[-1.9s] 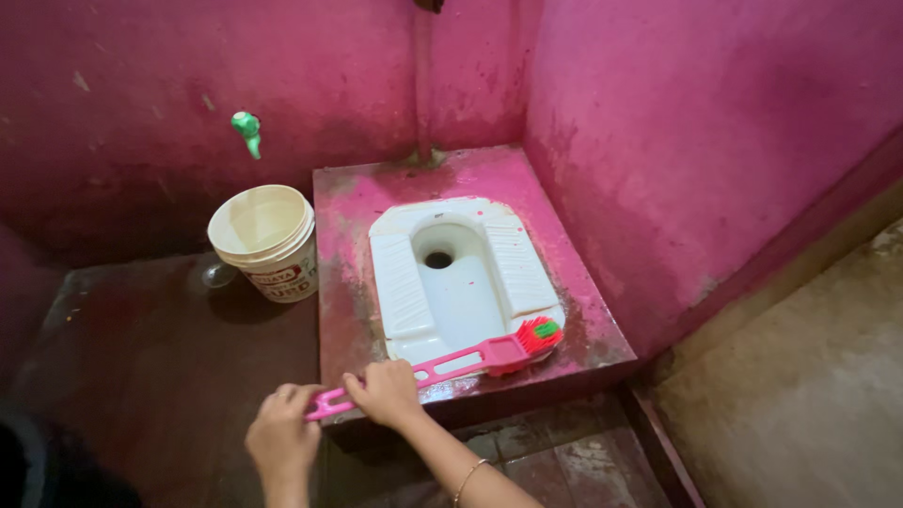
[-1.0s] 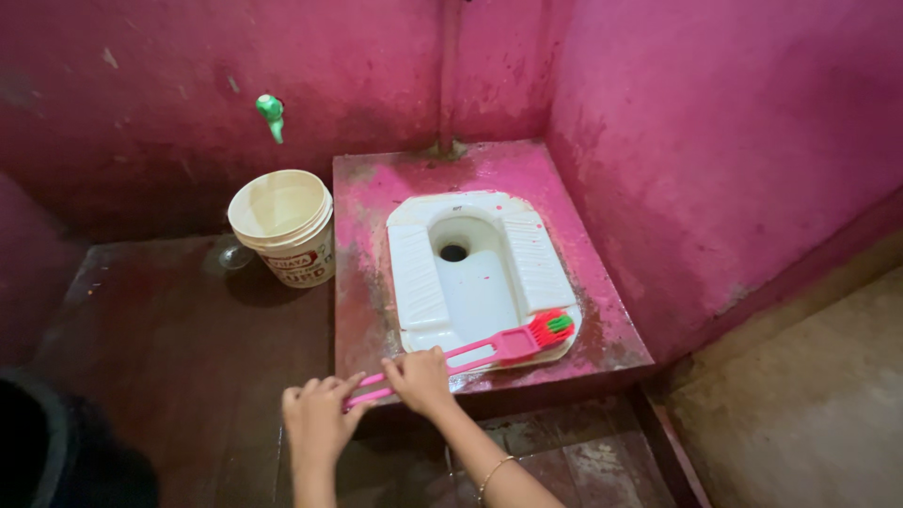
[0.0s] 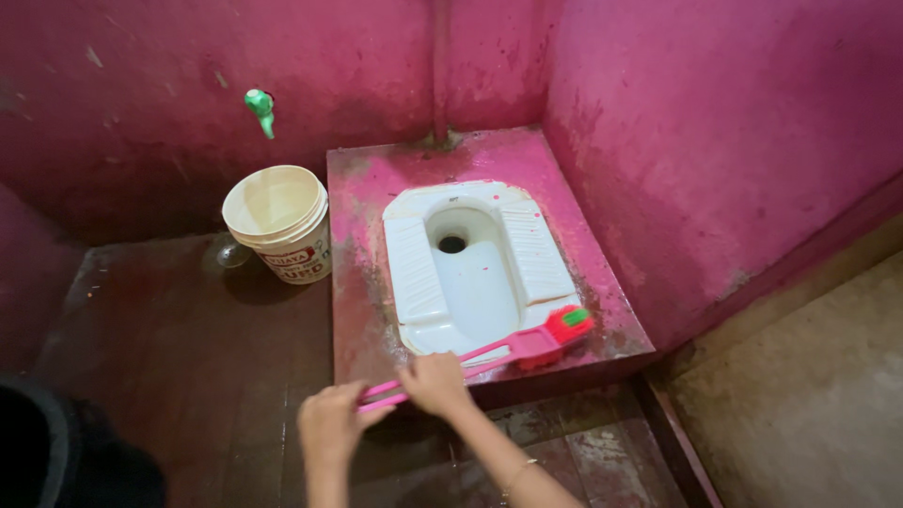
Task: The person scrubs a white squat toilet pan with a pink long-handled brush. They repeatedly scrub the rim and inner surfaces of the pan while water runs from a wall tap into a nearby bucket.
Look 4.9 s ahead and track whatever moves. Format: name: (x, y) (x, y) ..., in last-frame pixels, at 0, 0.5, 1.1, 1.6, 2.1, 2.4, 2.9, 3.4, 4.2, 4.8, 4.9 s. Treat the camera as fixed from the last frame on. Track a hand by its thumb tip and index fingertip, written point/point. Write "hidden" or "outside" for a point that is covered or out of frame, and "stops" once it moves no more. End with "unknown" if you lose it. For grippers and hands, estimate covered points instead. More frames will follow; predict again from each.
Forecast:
pink long-handled toilet brush: (483, 358) (513, 356) (510, 343) (473, 343) (466, 339) (508, 344) (465, 325) (465, 329) (458, 332) (509, 336) (518, 332)
left hand: (389, 408)/(366, 388) (411, 400)/(397, 377) (431, 408)/(425, 387) (382, 406)/(374, 386) (371, 395)/(362, 378) (429, 408)/(427, 391) (394, 390)/(379, 371) (393, 389)/(379, 374) (376, 394)/(363, 383) (426, 396)/(411, 381) (436, 396)/(422, 382)
right hand: (397, 368)/(418, 382) (427, 361)/(445, 375) (434, 369)/(450, 379) (399, 357)/(412, 373) (393, 351)/(406, 366) (438, 363)/(455, 376) (404, 341)/(419, 353) (403, 348)/(416, 357) (394, 350)/(403, 360) (439, 349)/(452, 364) (448, 351)/(460, 365)

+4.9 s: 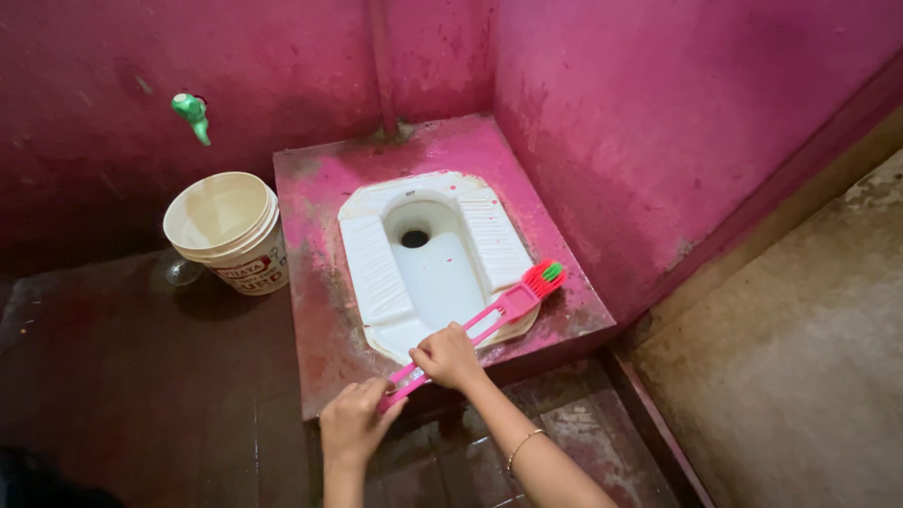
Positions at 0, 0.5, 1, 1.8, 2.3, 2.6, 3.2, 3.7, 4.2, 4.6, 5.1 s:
pink long-handled toilet brush: (480, 326) (448, 338) (423, 343) (370, 374) (464, 339) (410, 356) (249, 399) (233, 424) (294, 385) (282, 408) (263, 428)
left hand: (402, 400)/(387, 388) (356, 409)/(336, 395) (320, 409)/(290, 390) (243, 440)/(197, 427) (383, 413)/(350, 411) (303, 419)/(269, 404) (134, 466)/outside outside (75, 488)/(86, 467) (196, 431)/(203, 449) (176, 450)/(177, 492)
right hand: (411, 353)/(426, 365) (372, 359)/(389, 372) (343, 361)/(364, 374) (283, 385)/(302, 404) (399, 365)/(412, 375) (334, 367)/(350, 380) (173, 402)/(189, 422) (140, 452)/(170, 469) (229, 397)/(249, 410) (213, 443)/(235, 443) (186, 463)/(208, 476)

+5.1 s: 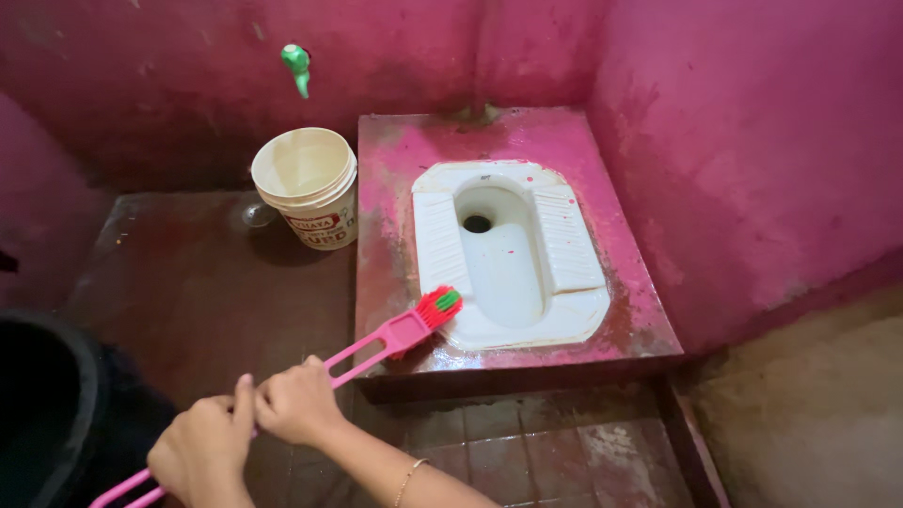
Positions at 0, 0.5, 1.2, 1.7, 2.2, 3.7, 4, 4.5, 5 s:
pink long-handled toilet brush: (325, 377) (373, 364) (362, 363) (392, 352) (364, 344) (407, 314) (338, 336) (332, 347) (339, 331)
left hand: (248, 379)/(242, 418) (309, 367)/(298, 396) (300, 355)/(288, 386) (335, 351)/(326, 376) (300, 348)/(295, 376) (353, 341)/(353, 362) (263, 353)/(262, 382) (249, 356)/(244, 386) (264, 343)/(265, 370)
right hand: (256, 393)/(271, 409) (311, 379)/(321, 390) (303, 372)/(318, 383) (331, 362)/(343, 374) (301, 358)/(316, 368) (346, 344)/(361, 351) (272, 365)/(298, 380) (258, 369)/(280, 390) (269, 350)/(289, 363)

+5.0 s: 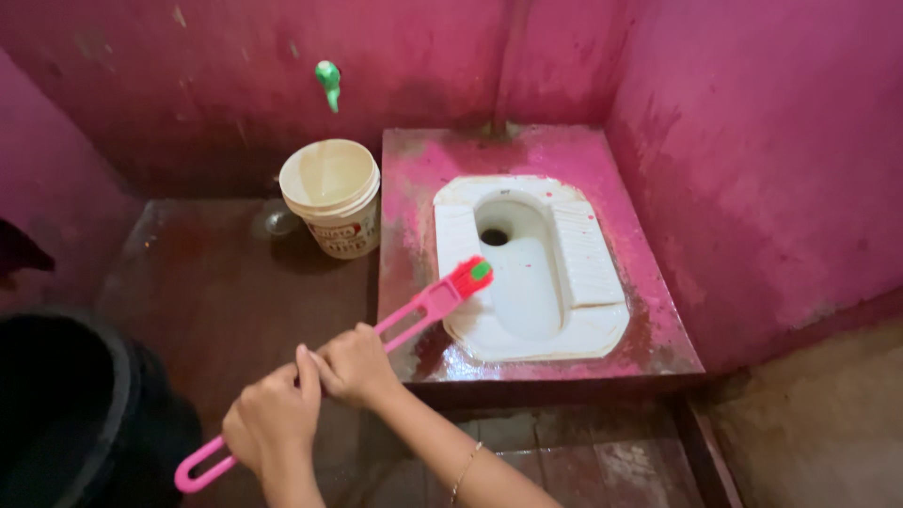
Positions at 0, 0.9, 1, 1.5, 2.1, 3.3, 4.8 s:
pink long-handled toilet brush: (374, 343) (415, 344) (414, 345) (420, 343) (429, 310) (477, 291) (498, 346)
left hand: (304, 352)/(302, 379) (361, 356)/(356, 377) (361, 358)/(356, 376) (362, 355)/(355, 376) (390, 356)/(367, 348) (528, 382)/(515, 354) (546, 411)/(528, 404)
right hand: (309, 359)/(324, 374) (353, 361)/(367, 374) (358, 362)/(370, 373) (357, 360)/(374, 374) (391, 352)/(399, 322) (494, 373)/(510, 370) (528, 437)/(547, 425)

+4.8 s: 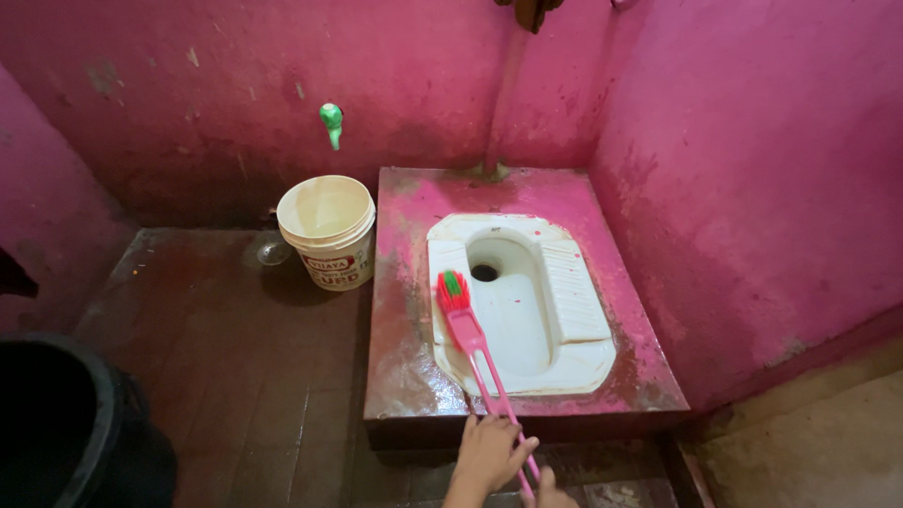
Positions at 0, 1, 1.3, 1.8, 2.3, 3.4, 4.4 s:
pink long-handled toilet brush: (487, 378) (570, 288) (604, 327) (606, 296) (609, 385) (562, 360) (576, 381)
left hand: (535, 443)/(517, 436) (472, 404)/(453, 371) (484, 412)/(467, 380) (549, 439)/(536, 396) (598, 445)/(583, 405) (484, 427)/(479, 394) (470, 433)/(483, 411)
right hand: (515, 473)/(534, 460) (582, 313)/(598, 322) (626, 381)/(642, 410) (607, 337)/(632, 347) (591, 429)/(580, 433) (494, 385)/(496, 391) (496, 403)/(505, 415)

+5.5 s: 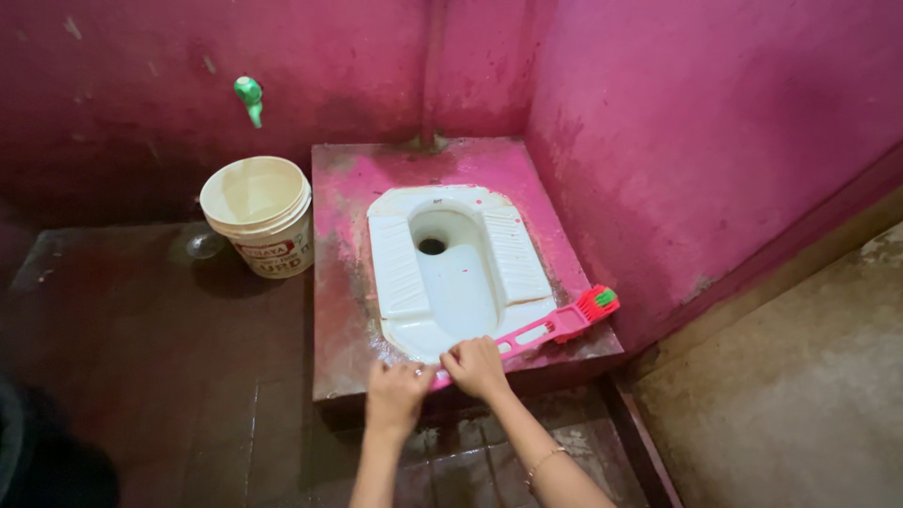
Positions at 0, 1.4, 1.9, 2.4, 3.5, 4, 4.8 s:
pink long-handled toilet brush: (522, 339) (470, 342) (499, 343) (489, 333) (515, 330) (478, 344) (417, 342)
left hand: (420, 378)/(433, 367) (347, 376)/(354, 363) (382, 379)/(391, 361) (385, 390)/(386, 374) (429, 400)/(429, 373) (393, 393)/(364, 381) (302, 370)/(299, 361)
right hand: (442, 355)/(456, 368) (380, 351)/(391, 366) (417, 346)/(426, 361) (404, 361)/(425, 371) (445, 358)/(457, 368) (385, 363)/(400, 373) (321, 348)/(333, 362)

